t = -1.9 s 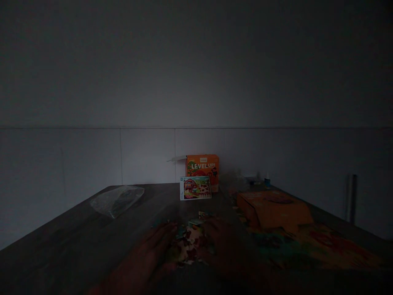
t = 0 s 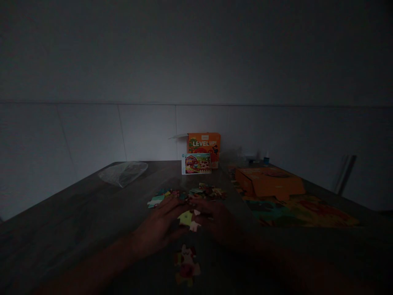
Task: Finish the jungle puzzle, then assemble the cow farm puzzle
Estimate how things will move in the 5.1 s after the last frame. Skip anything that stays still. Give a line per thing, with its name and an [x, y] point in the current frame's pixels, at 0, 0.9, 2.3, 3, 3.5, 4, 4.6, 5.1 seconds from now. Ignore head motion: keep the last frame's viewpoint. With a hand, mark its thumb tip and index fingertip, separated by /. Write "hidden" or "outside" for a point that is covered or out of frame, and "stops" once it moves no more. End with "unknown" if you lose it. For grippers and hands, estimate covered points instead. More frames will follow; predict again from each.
left hand: [184, 227]/[192, 207] [184, 269]/[194, 253] [183, 269]/[189, 239] [169, 210]/[168, 197] [166, 208]/[166, 201] [180, 231]/[192, 215] [184, 235]/[196, 227] [181, 228]/[187, 220]
right hand: [196, 219]/[187, 201] [199, 211]/[195, 199] [203, 215]/[197, 195] [203, 204]/[206, 202] [201, 210]/[205, 203] [201, 219]/[193, 198] stops

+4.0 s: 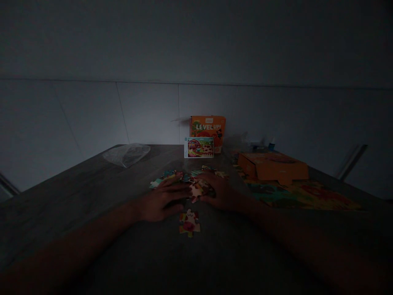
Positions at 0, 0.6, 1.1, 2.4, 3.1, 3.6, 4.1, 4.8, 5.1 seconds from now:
left hand: [182, 207]/[194, 194] [186, 211]/[198, 205] [184, 205]/[189, 198] [183, 209]/[192, 202] [187, 207]/[196, 186] [176, 189]/[182, 183] [182, 200]/[189, 189] [186, 197]/[190, 195] [187, 199]/[190, 192]
right hand: [202, 198]/[195, 179] [204, 197]/[195, 180] [204, 196]/[196, 179] [201, 202]/[196, 183] [201, 191]/[195, 174] [202, 196]/[197, 194] [202, 198]/[196, 190] [197, 198]/[186, 190] [196, 203]/[188, 191]

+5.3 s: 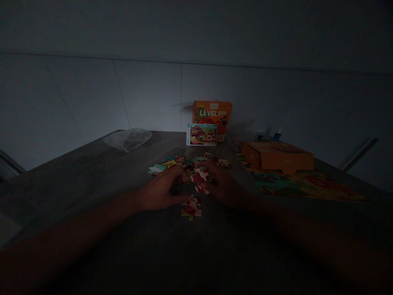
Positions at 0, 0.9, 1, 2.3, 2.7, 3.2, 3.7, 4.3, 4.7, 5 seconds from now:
pink cow-face puzzle piece: [192, 207] [189, 201] [188, 198] [186, 185] stops
pink and brown cow-body puzzle piece: [201, 182] [201, 190] [202, 190] [203, 183] [200, 185] stops
left hand: [192, 199]/[187, 185] [185, 212]/[179, 196] [187, 205]/[177, 193] [181, 186]/[178, 183] [182, 186]/[178, 184] stops
right hand: [202, 183]/[194, 170] [203, 184]/[204, 173] [203, 183]/[203, 174] [206, 179]/[206, 181] [203, 181]/[204, 184] stops

